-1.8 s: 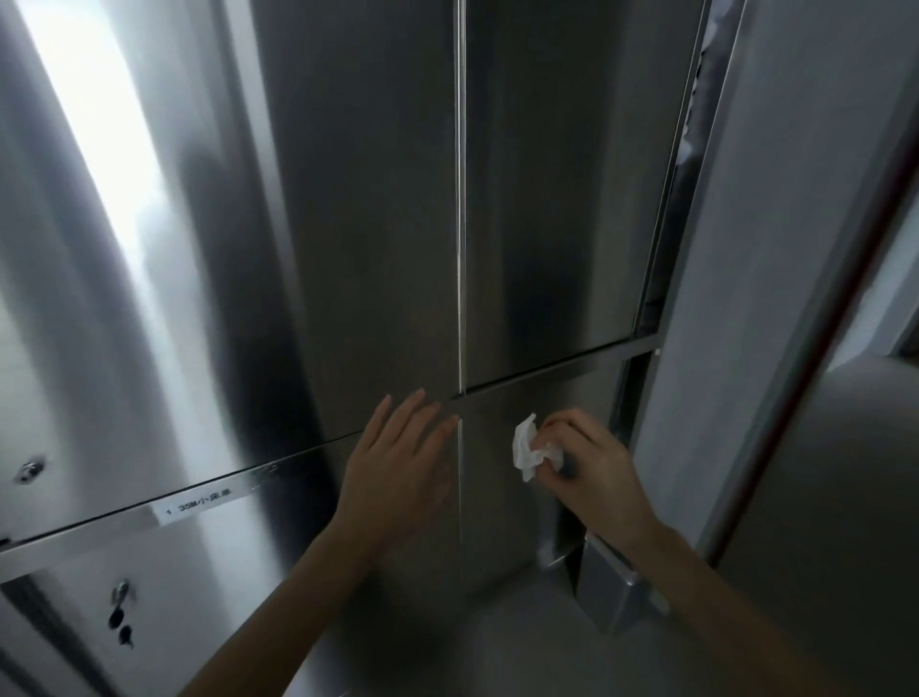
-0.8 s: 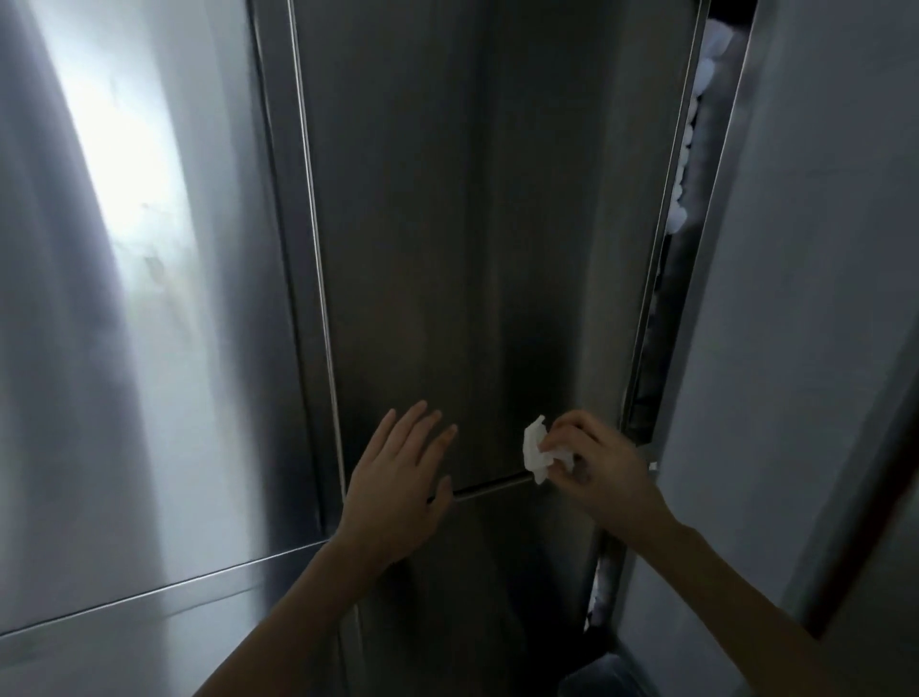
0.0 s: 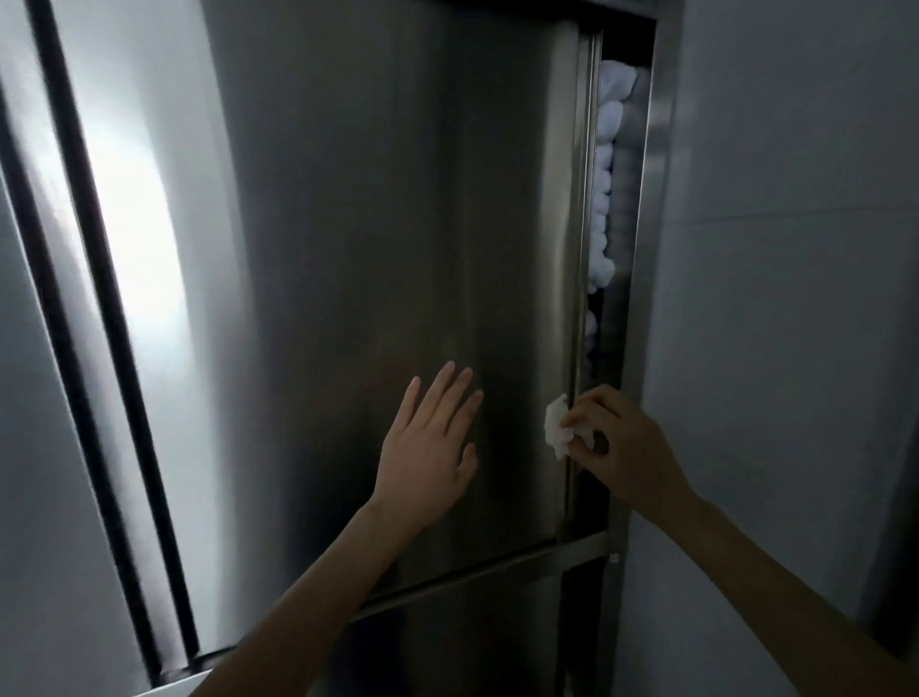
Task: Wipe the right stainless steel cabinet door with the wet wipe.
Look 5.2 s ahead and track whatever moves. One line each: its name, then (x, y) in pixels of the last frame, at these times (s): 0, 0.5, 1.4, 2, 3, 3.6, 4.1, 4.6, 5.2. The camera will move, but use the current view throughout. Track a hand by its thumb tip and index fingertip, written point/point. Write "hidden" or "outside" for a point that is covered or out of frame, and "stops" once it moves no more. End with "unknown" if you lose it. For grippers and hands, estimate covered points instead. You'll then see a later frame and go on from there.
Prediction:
white wet wipe: (559, 427) (566, 341) (568, 243) (486, 224) (477, 103) (480, 26) (485, 14) (481, 16) (484, 125)
stainless steel sliding door: (366, 302) (362, 290) (371, 297) (340, 293) (340, 259) stops
left hand: (471, 442)/(471, 394) (501, 345)/(500, 301) (487, 306)/(487, 264) (439, 262)/(425, 219) (439, 198)/(420, 151) (441, 198)/(421, 153) (441, 200)/(423, 154) stops
right hand: (569, 445)/(570, 424) (573, 354)/(575, 338) (582, 242)/(577, 237) (489, 242)/(490, 226) (486, 123)/(479, 102) (489, 46)/(475, 39) (499, 33)/(485, 28) (500, 29)/(480, 23) (497, 150)/(483, 137)

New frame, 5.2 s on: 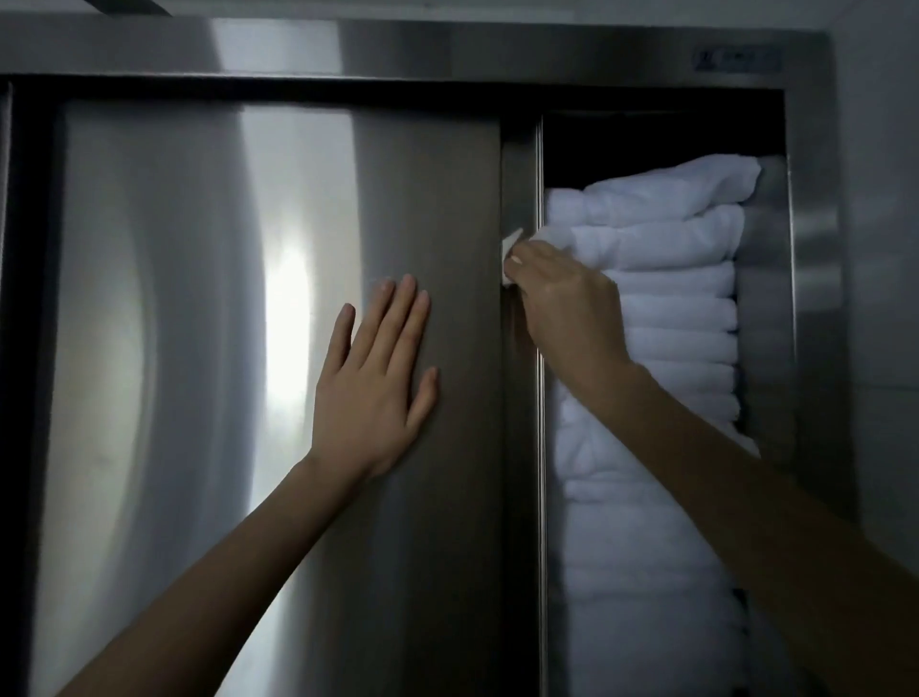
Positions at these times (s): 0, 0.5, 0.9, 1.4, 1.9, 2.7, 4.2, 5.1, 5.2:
white wet wipe: (513, 253) (513, 294) (511, 276) (510, 302) (512, 193) (509, 341) (493, 257) (489, 477) (489, 466)
left hand: (431, 358)/(417, 291) (433, 363)/(417, 296) (432, 364)/(417, 298) (433, 364)/(417, 298) (433, 365)/(418, 297) (432, 364)/(414, 298) (427, 366)/(414, 298) (440, 491)/(442, 427) (439, 491)/(443, 429)
right hand: (535, 283)/(512, 267) (525, 331)/(509, 307) (535, 298)/(508, 279) (518, 314)/(516, 300) (524, 203)/(514, 212) (518, 362)/(512, 341) (516, 294)/(489, 260) (511, 517)/(492, 478) (510, 499)/(493, 464)

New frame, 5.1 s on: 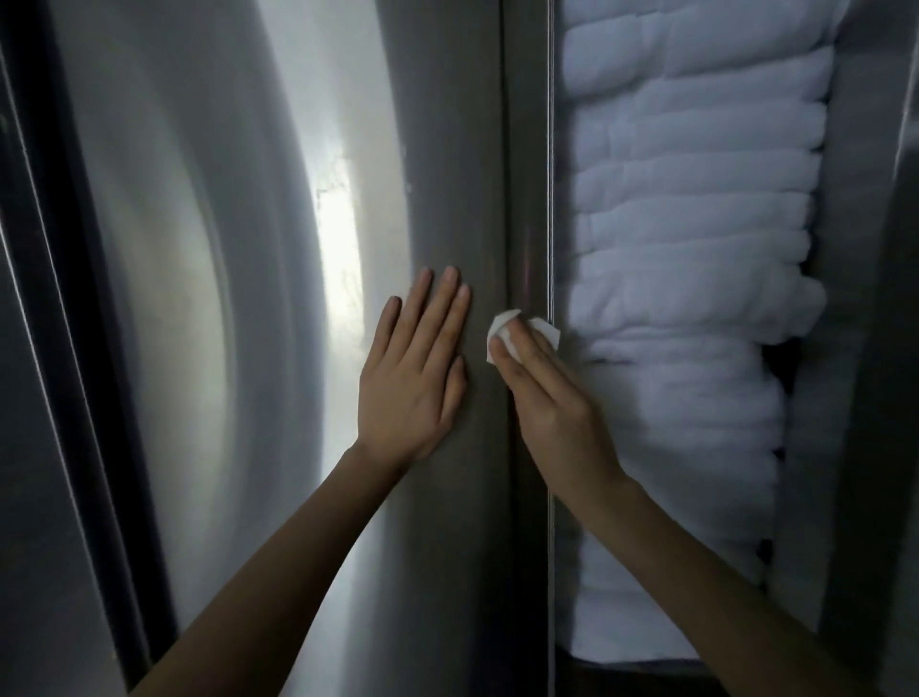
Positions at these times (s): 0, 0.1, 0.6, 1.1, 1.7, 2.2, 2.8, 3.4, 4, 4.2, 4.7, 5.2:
white wet wipe: (507, 332) (505, 320) (508, 404) (524, 446) (524, 465) (522, 663) (511, 694) outside outside (527, 539) (526, 419) (528, 230)
left hand: (455, 344)/(456, 282) (454, 344)/(457, 284) (453, 345)/(455, 281) (456, 348)/(458, 283) (455, 372)/(455, 305) (436, 529)/(444, 469) (441, 533)/(442, 469) (448, 635)/(458, 573) (445, 640)/(458, 574) (450, 647)/(460, 575) (446, 630)/(459, 551) (453, 577)/(464, 479)
right hand: (529, 370)/(509, 332) (527, 351)/(509, 318) (523, 420)/(508, 399) (530, 463)/(520, 444) (525, 471)/(528, 471) (521, 660)/(526, 664) outside/(507, 685) outside outside (542, 553)/(531, 537) (543, 430)/(532, 418) (545, 247)/(532, 241)

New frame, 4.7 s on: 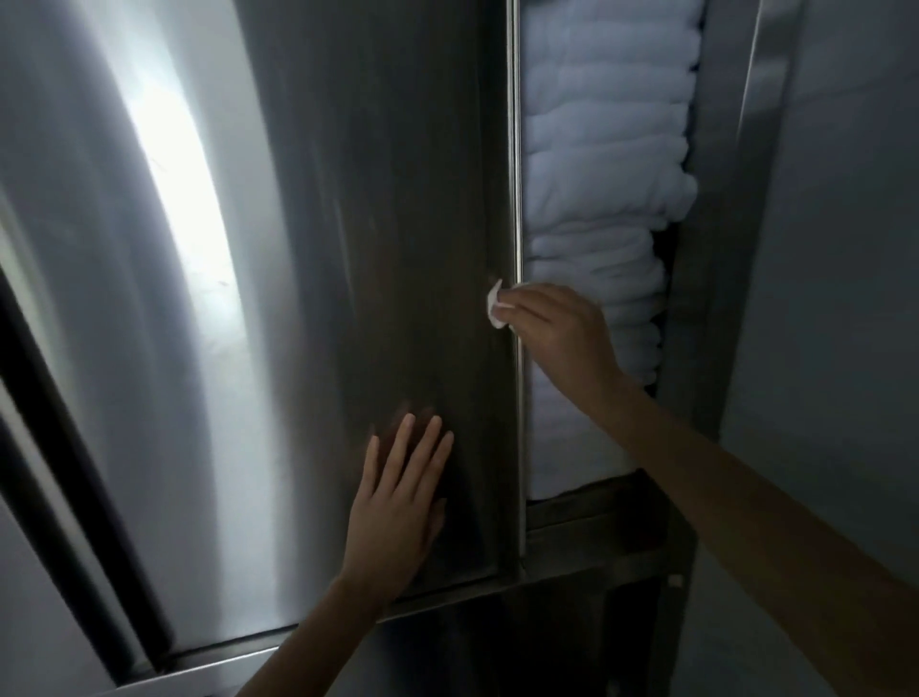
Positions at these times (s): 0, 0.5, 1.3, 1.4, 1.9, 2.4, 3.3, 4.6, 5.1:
white wet wipe: (495, 305) (491, 128) (501, 424) (503, 483) (510, 488) (513, 432) (513, 518) (655, 532) (665, 503)
stainless steel sliding door: (280, 251) (280, 251) (280, 251) (280, 251) (280, 251) (280, 251) (338, 280) (481, 281) (496, 280)
left hand: (442, 494)/(443, 430) (435, 456)/(441, 369) (438, 466)/(442, 369) (432, 479)/(441, 370) (435, 478)/(445, 367) (446, 472)/(454, 365) (419, 474)/(433, 371) (551, 440)/(565, 349) (554, 439)/(570, 348)
right hand: (511, 311)/(499, 303) (506, 145)/(494, 138) (506, 438)/(498, 438) (509, 498)/(501, 497) (520, 498)/(511, 497) (521, 439)/(511, 426) (518, 540)/(512, 521) (660, 564)/(656, 535) (674, 536)/(669, 505)

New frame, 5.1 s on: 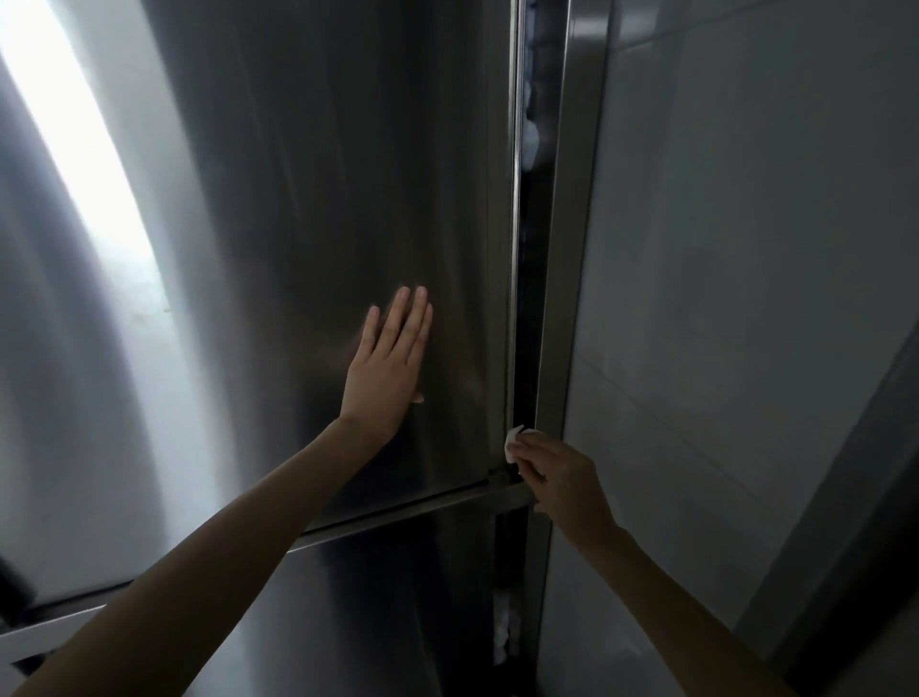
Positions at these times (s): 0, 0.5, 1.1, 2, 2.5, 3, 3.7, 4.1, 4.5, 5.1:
white wet wipe: (514, 443) (546, 433) (516, 470) (485, 583) (465, 577) (393, 605) (345, 601) (339, 583) (336, 580) (339, 567)
stainless steel sliding door: (345, 625) (345, 625) (345, 625) (345, 625) (349, 597) (279, 604) (247, 520) stops
left hand: (418, 389)/(419, 300) (443, 383)/(426, 300) (450, 384)/(431, 299) (445, 606)/(444, 569) (439, 599)/(436, 573) (362, 623)/(356, 595) (315, 627)/(304, 598) (310, 602)/(295, 574) stops
right hand: (521, 472)/(515, 445) (548, 448)/(545, 435) (521, 485)/(518, 472) (486, 596)/(485, 581) (465, 584)/(468, 573) (397, 608)/(392, 603) (350, 606)/(342, 597) (347, 590)/(338, 576) (327, 605)/(328, 577) (351, 572)/(341, 562)

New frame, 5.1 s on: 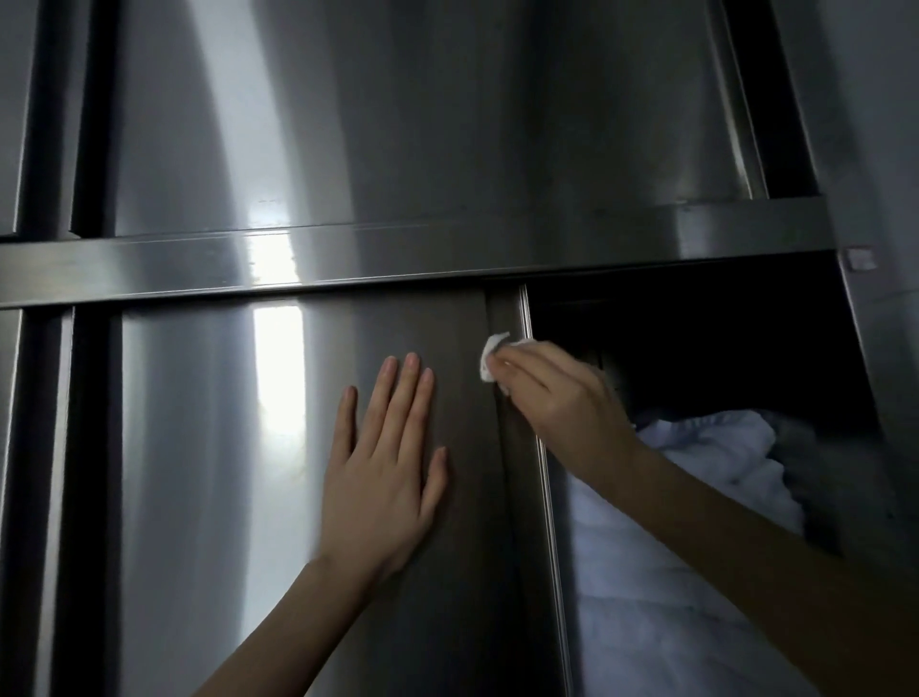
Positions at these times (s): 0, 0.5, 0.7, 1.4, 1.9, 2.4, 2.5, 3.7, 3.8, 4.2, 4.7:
white wet wipe: (494, 355) (503, 338) (501, 317) (501, 458) (496, 435) (495, 426) (490, 402) (515, 673) outside outside outside
left hand: (437, 440)/(421, 371) (437, 441)/(421, 372) (436, 440)/(420, 371) (441, 512)/(426, 440) (441, 510)/(425, 438) (438, 511)/(422, 438) (445, 521)/(430, 445) (462, 663)/(460, 581) outside/(468, 637) outside/(474, 686) outside/(444, 690)
right hand: (515, 366)/(497, 350) (515, 344)/(512, 350) (509, 323)/(504, 332) (511, 486)/(499, 455) (497, 464)/(490, 431) (503, 456)/(495, 426) (502, 430)/(490, 406) outside/(520, 667) outside outside outside

